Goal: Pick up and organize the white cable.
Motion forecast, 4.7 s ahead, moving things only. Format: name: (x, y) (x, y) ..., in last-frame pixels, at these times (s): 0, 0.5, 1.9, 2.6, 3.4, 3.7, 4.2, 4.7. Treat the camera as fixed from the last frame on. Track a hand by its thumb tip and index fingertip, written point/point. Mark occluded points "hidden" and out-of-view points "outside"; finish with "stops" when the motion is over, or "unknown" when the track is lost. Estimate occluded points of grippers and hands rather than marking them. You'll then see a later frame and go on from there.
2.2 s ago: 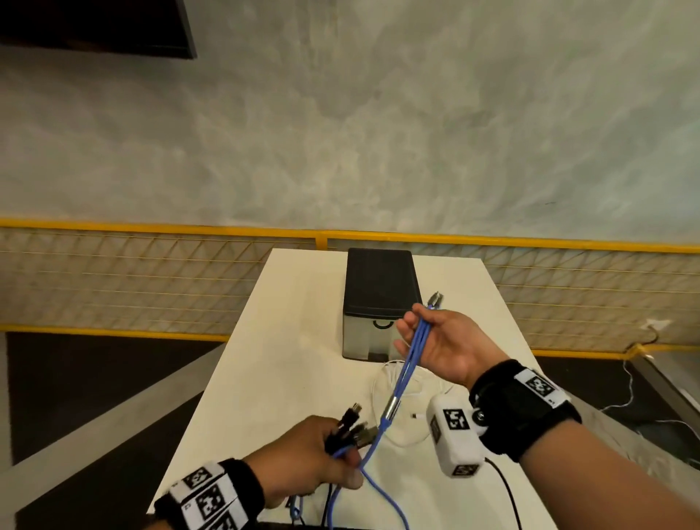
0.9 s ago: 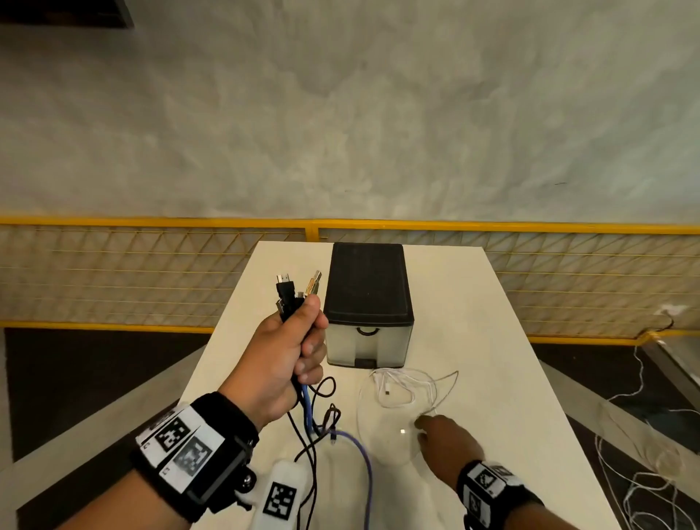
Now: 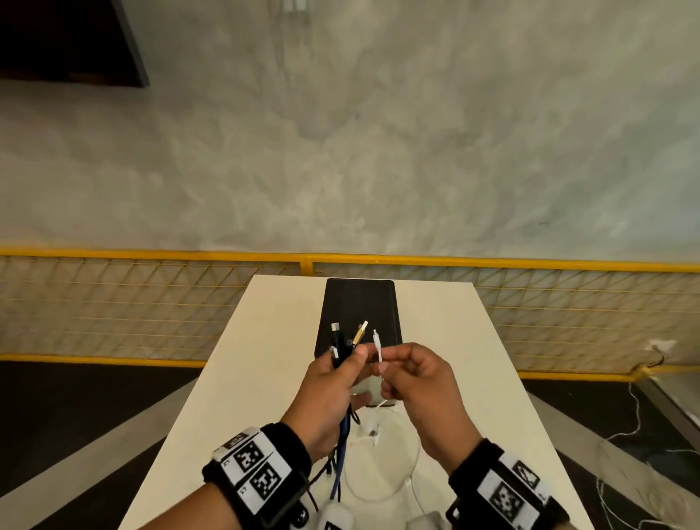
bundle of black and blue cables: (342, 404) (334, 421) (258, 482) (263, 520) (284, 525) (270, 476) (308, 511) (258, 509)
white cable: (381, 426) (365, 447) (335, 470) (332, 466) (351, 465) (327, 472) (352, 494) outside
left hand: (363, 349)/(379, 350) (352, 351)/(371, 355) (309, 433)/(294, 448) outside/(264, 529) outside (311, 452)/(302, 450) outside (293, 467)/(279, 476)
right hand: (383, 366)/(378, 357) (383, 378)/(370, 379) (349, 416)/(325, 422) (364, 395)/(346, 398) (373, 390)/(362, 391) (361, 404)/(339, 403) (365, 407)/(349, 407) outside

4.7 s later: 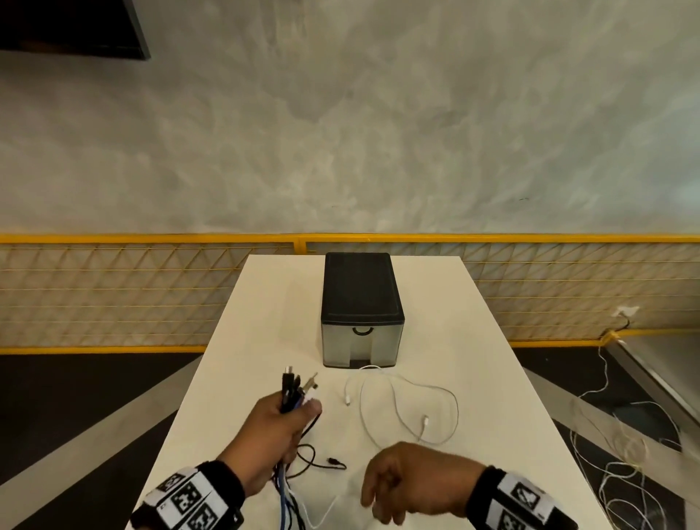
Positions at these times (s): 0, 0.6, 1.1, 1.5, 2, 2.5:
bundle of black and blue cables: (289, 443) (298, 424) (292, 394) (320, 386) (342, 382) (302, 403)
white cable: (312, 508) (332, 473) (314, 418) (338, 402) (361, 415) hidden
white cable: (413, 410) (413, 410) (384, 397) (369, 374) (373, 415) (337, 408)
left hand: (317, 407)/(305, 415) (320, 371)/(333, 388) (306, 350)/(322, 372) (326, 337)/(344, 348) (353, 331)/(372, 336) (307, 345)/(324, 366)
right hand: (382, 505)/(362, 505) (376, 401)/(370, 402) (359, 382)/(354, 376) (371, 320)/(368, 327) (354, 360)/(347, 360) (342, 375)/(336, 392)

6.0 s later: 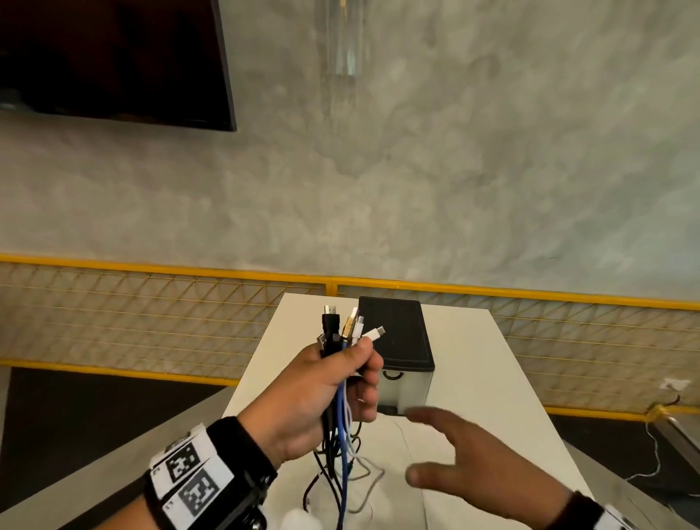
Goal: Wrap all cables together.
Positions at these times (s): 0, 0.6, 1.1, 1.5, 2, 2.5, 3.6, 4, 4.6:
bundle of black and blue cables: (339, 410) (333, 355) (315, 361) (318, 371) (315, 422) (346, 449) (357, 438) (356, 449) (358, 402)
left hand: (371, 342)/(383, 368) (398, 362)/(406, 365) (306, 271)/(347, 297) (306, 271)/(345, 297) (342, 347)/(368, 383) (390, 446)/(390, 474) (358, 444)/(342, 430) (355, 461)/(343, 453) (373, 397)/(352, 424)
right hand: (387, 478)/(385, 410) (346, 397)/(320, 363) (323, 457)/(313, 459) (356, 457)/(350, 457) (364, 455)/(380, 444) (372, 447)/(379, 441) (372, 421)/(365, 433) (377, 439)/(375, 447) (390, 434)/(386, 427)

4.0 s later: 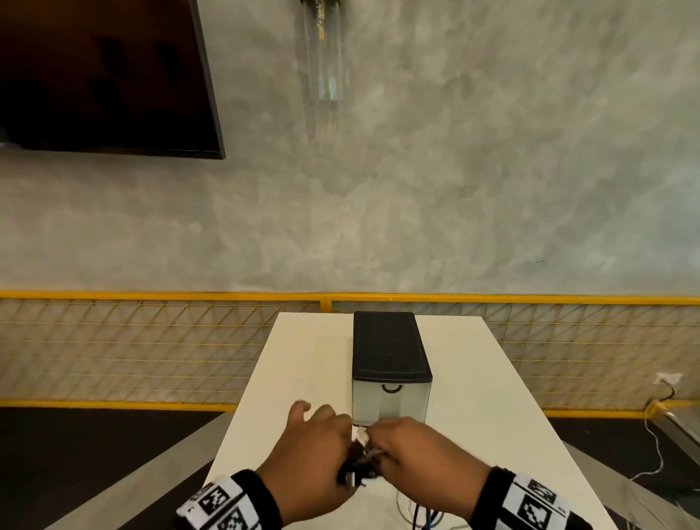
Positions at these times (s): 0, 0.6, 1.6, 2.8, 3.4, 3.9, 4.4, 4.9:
bundle of black and blue cables: (359, 464) (358, 417) (344, 395) (315, 403) (336, 459) (341, 473) (340, 445) (340, 437)
left hand: (358, 477)/(346, 470) (372, 411)/(354, 440) (387, 390)/(379, 404) (314, 323)/(305, 361) (376, 427)/(346, 443) (375, 492)/(375, 472) (369, 452)/(368, 452) (369, 430)/(367, 450)
right hand: (379, 453)/(378, 461) (391, 447)/(387, 440) (359, 428)/(359, 394) (348, 473)/(354, 490) (360, 471)/(372, 445) (368, 454)/(356, 454) (373, 445)/(363, 440) (372, 440)/(356, 422)

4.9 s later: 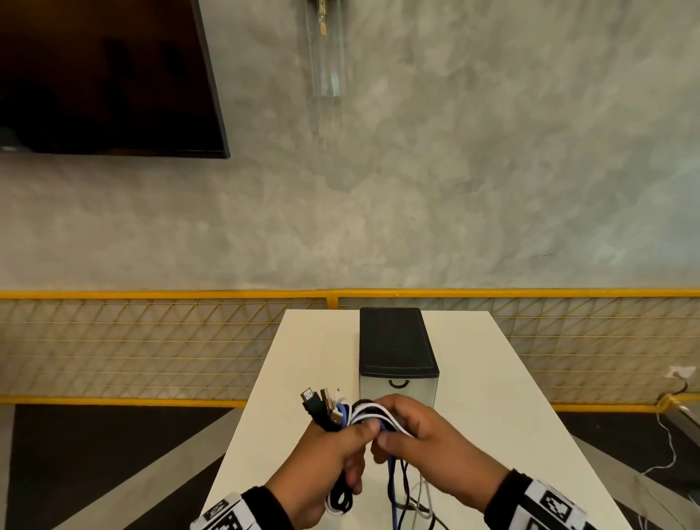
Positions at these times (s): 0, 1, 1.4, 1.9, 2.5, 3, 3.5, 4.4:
bundle of black and blue cables: (348, 432) (355, 388) (356, 404) (347, 391) (334, 385) (351, 437) (370, 443) (351, 425)
left hand: (376, 424)/(375, 444) (392, 384)/(384, 373) (394, 403)/(393, 396) (375, 383)/(378, 372) (353, 356)/(346, 371) (381, 439)/(367, 437) (409, 471)/(405, 431) (381, 418)/(382, 415)
right hand: (379, 435)/(363, 417) (375, 480)/(363, 412) (375, 471)/(365, 430) (376, 451)/(360, 390) (371, 488)/(366, 489) (396, 453)/(398, 447) (408, 436)/(407, 433) (390, 406)/(393, 420)

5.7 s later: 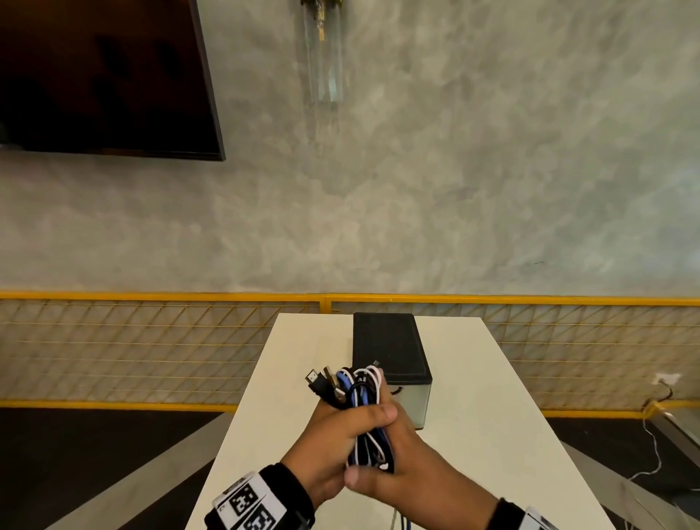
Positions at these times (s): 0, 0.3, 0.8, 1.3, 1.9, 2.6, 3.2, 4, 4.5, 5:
bundle of black and blue cables: (361, 415) (350, 409) (345, 406) (357, 455) (369, 476) (351, 453) (347, 411) (364, 421) (359, 419) (329, 396)
left hand: (394, 415)/(391, 399) (372, 391)/(380, 399) (367, 379)/(358, 389) (393, 447)/(380, 446) (413, 494)/(420, 464) (377, 458)/(376, 449) (365, 398)/(363, 411) (396, 421)/(398, 413) (382, 412)/(383, 400) (340, 374)/(343, 386)
right hand: (340, 471)/(370, 368) (363, 481)/(396, 369) (370, 508)/(360, 494) (393, 504)/(396, 504) (387, 475)/(380, 425) (383, 454)/(384, 443) (394, 427)/(384, 409) (393, 469)/(370, 398) (393, 470)/(371, 394) (385, 475)/(376, 462)

